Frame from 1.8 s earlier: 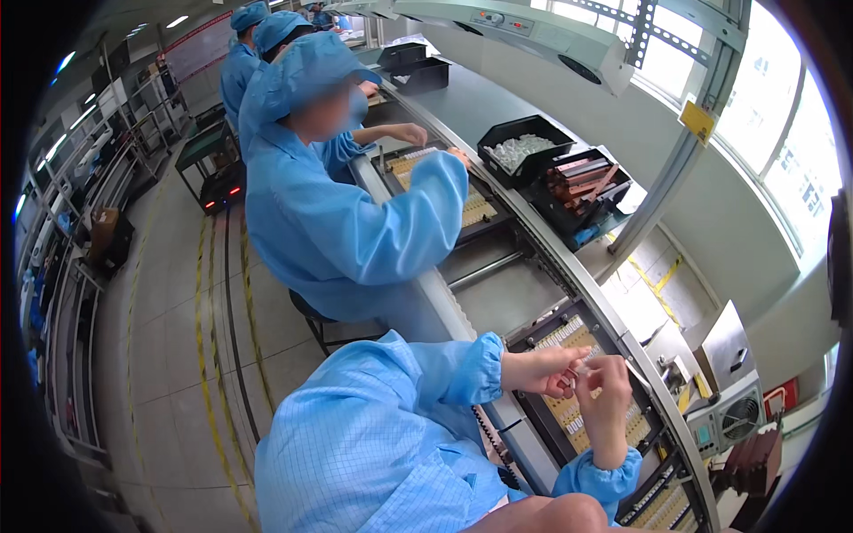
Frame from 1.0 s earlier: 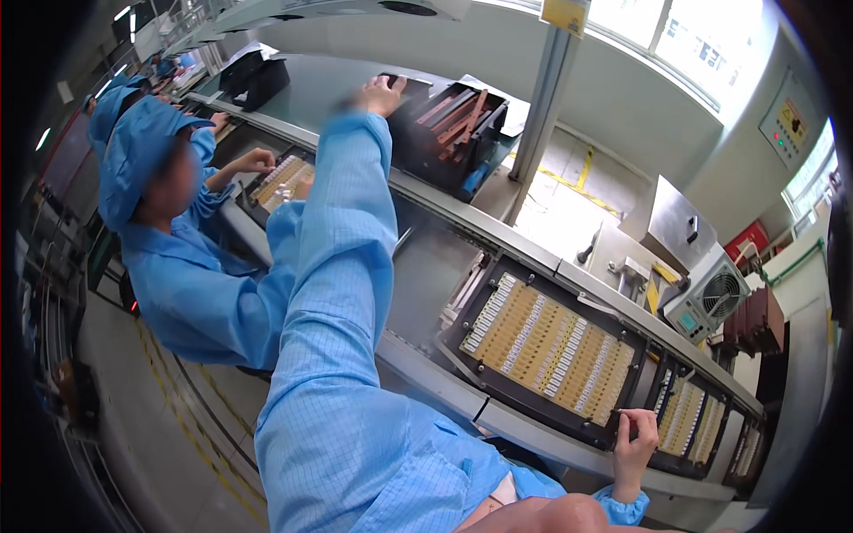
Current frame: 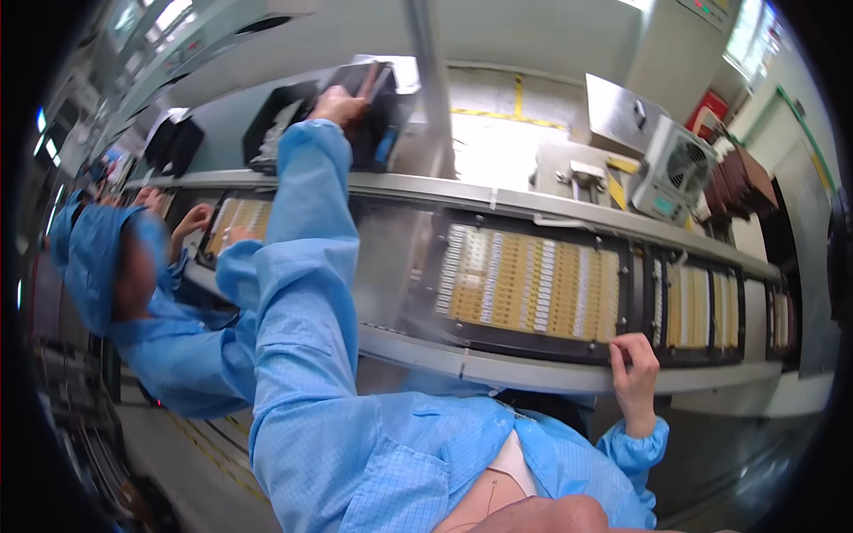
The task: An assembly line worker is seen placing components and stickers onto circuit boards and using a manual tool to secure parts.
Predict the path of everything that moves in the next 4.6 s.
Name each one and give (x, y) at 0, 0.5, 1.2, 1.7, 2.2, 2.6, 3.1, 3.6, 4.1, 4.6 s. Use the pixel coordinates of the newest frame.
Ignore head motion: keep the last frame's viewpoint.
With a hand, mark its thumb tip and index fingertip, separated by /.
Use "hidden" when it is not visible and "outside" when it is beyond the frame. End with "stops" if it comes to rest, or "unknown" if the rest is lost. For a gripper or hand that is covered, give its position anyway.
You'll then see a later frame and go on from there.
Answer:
reddish-brown clamping bar: (367, 85) (342, 83) (316, 65) (462, 210) (465, 210) (468, 208) (462, 227) (503, 229) (545, 266) (583, 288)
reddish-brown clamping bar: (363, 88) (338, 84) (311, 61) (459, 208) (459, 206) (463, 206) (452, 225) (495, 229) (534, 264) (518, 284)
left hand: (364, 102)/(349, 107) (342, 93)/(326, 107) (313, 79)/(311, 89) (439, 236)/(433, 224) (465, 245)/(459, 230) (483, 249)/(479, 241) (416, 226)/(417, 213) (495, 244)/(485, 227) (524, 289)/(516, 275) (531, 296)/(535, 272)
right hand: (616, 346)/(617, 343) (614, 316)/(618, 312) (620, 309)/(626, 307) (672, 303)/(673, 304) (719, 305)/(717, 310) (718, 307)/(717, 311) (743, 311)/(742, 315) (585, 297)/(587, 287) (534, 270)/(531, 260) (577, 279)/(590, 245)

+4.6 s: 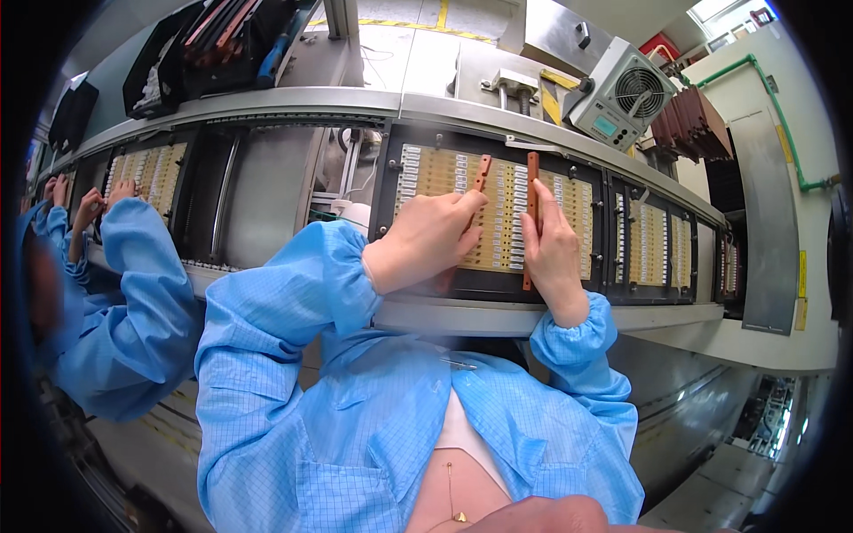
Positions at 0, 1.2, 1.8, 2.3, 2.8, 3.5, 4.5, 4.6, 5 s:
reddish-brown clamping bar: (532, 220) (520, 226) (505, 230) (526, 232) (590, 267) stops
reddish-brown clamping bar: (469, 220) (477, 242) (477, 242) (477, 242) (498, 239) (507, 222) (502, 231) (494, 235) (483, 237)
black carrier tray with circuit boards: (496, 213) (496, 213) (496, 213) (506, 225) (524, 228) (568, 239) (539, 224) stops
left hand: (477, 229)/(481, 203) (498, 136)/(490, 131) (492, 170)/(480, 164) (439, 136)/(437, 115) (417, 165)/(422, 145) (489, 173)/(490, 164) (459, 230)/(463, 226) (467, 223)/(473, 218) (462, 212)/(470, 207)
right hand: (527, 211)/(542, 175) (494, 247)/(519, 207) (481, 245)/(496, 209) (497, 248)/(517, 212) (485, 234)/(501, 201) (508, 212)/(519, 177) (501, 221)/(488, 192) (497, 221)/(486, 196) (488, 219)/(480, 197)

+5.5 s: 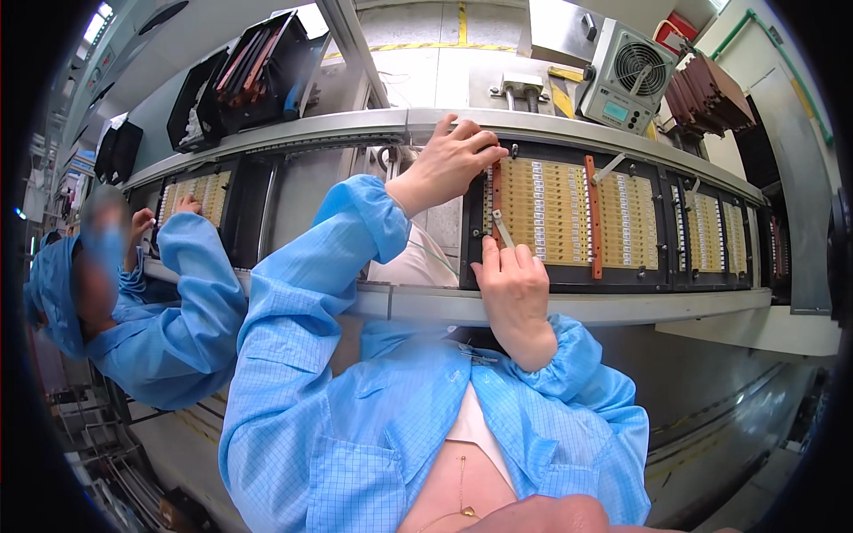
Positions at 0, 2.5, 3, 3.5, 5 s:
reddish-brown clamping bar: (496, 204) (635, 228) stops
black carrier tray with circuit boards: (195, 200) (195, 200) (185, 230) (193, 225) (408, 240)
left hand: (474, 166)/(501, 155) (442, 215)/(457, 184) (272, 223)/(260, 219) (278, 218)/(271, 218) (530, 269)/(537, 246)

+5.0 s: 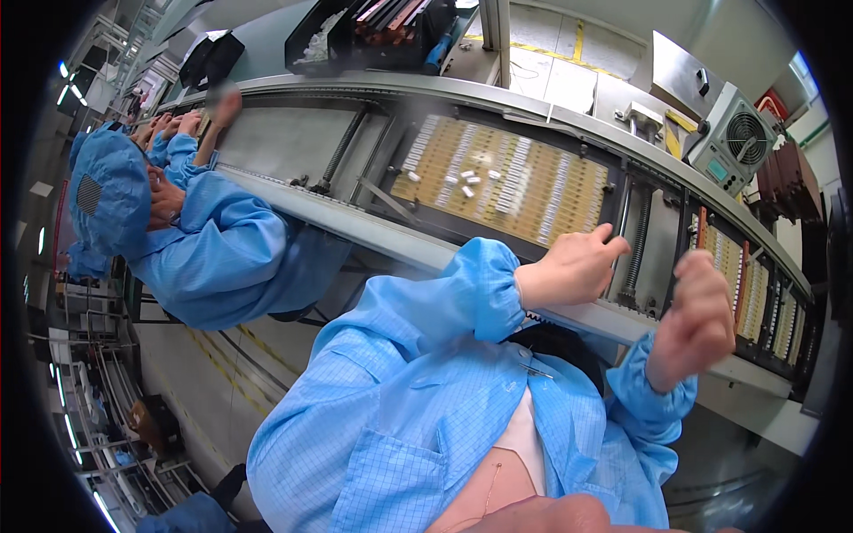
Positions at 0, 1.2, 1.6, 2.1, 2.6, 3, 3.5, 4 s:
black carrier tray with circuit boards: (504, 180) (532, 149) stops
small white connector: (413, 176) (442, 164) (457, 167) (448, 158) (453, 166) (455, 168) hidden hidden
small white connector: hidden hidden hidden (485, 186) (485, 186) (485, 186) (496, 189) (502, 161)
left hand: (599, 267)/(611, 248) (430, 168)/(435, 160) (447, 175)/(449, 165) (439, 168)/(444, 161) (447, 173)/(445, 170) (441, 184)/(449, 180) (487, 196)/(490, 188) (498, 168)/(499, 160)
right hand: (720, 336)/(677, 323) (555, 195)/(553, 186) (560, 193)/(561, 183) (569, 192)/(568, 182) (570, 196)/(570, 186) (570, 198)/(570, 189) (581, 222)/(582, 211) (574, 228)/(574, 221)

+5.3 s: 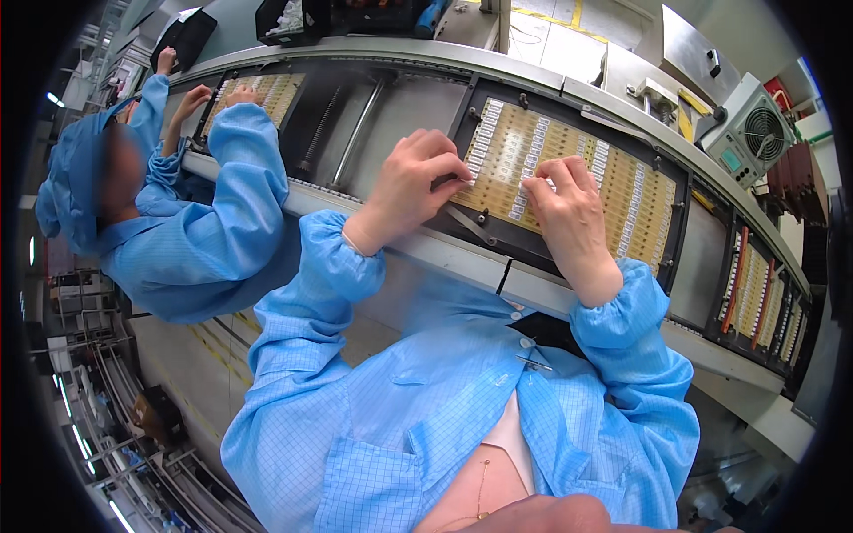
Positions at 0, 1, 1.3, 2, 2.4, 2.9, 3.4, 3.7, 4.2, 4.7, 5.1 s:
small white connector: (471, 181) (492, 191) hidden hidden hidden hidden hidden hidden hidden hidden hidden
small white connector: hidden (561, 188) (561, 188) (561, 188) (561, 188) (561, 188) (561, 188) (561, 188) (624, 213) (636, 236) (616, 243)
left hand: (460, 181)/(463, 174) (486, 191)/(482, 190) unknown
right hand: (536, 193)/(532, 181) (601, 226)/(601, 205) (624, 236)/(628, 219) (629, 267)/(633, 263) (623, 267)/(628, 263) (639, 287)/(636, 270) (653, 256)/(653, 245) (650, 233)/(650, 221) (653, 230)/(652, 225) (672, 259)/(669, 239) (661, 268)/(656, 250)

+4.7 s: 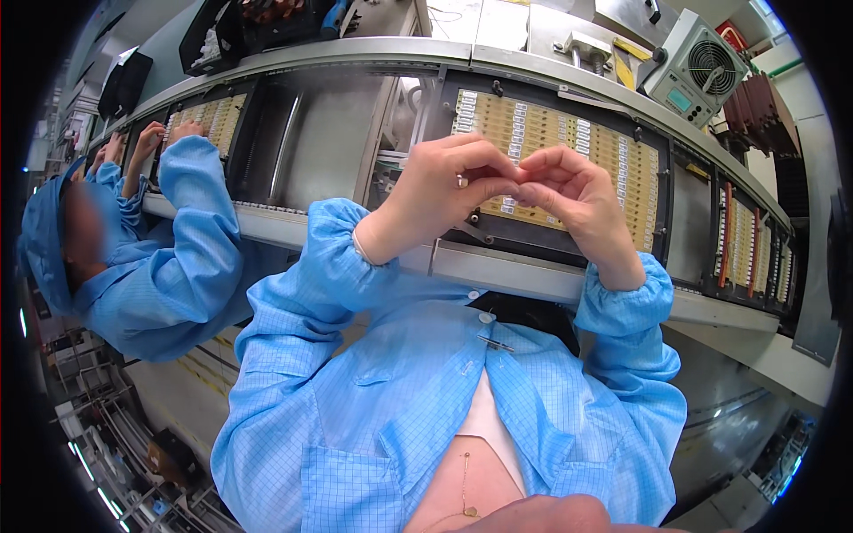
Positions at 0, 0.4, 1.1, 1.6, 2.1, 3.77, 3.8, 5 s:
black carrier tray with circuit boards: (557, 169) (557, 169) (557, 169) (557, 169) (557, 169) (549, 196) (552, 195) (510, 157)
black clamping bar: hidden hidden hidden hidden hidden outside outside (592, 137)
small white connector: (518, 181) (501, 194) (456, 203) hidden hidden hidden hidden hidden
left hand: (509, 189)/(512, 175) (498, 201)/(506, 189) (453, 203)/(451, 200) (422, 201)/(425, 194) (439, 216)/(447, 195) (265, 19)/(247, 19) (268, 16)/(249, 15) (533, 179)/(530, 149)
right hand: (525, 187)/(522, 167) (518, 201)/(512, 183) (555, 186)/(547, 172) (514, 189)/(511, 176) (559, 202)/(559, 191) (682, 180)/(676, 172) (684, 183)/(680, 174) (579, 149)/(568, 139)

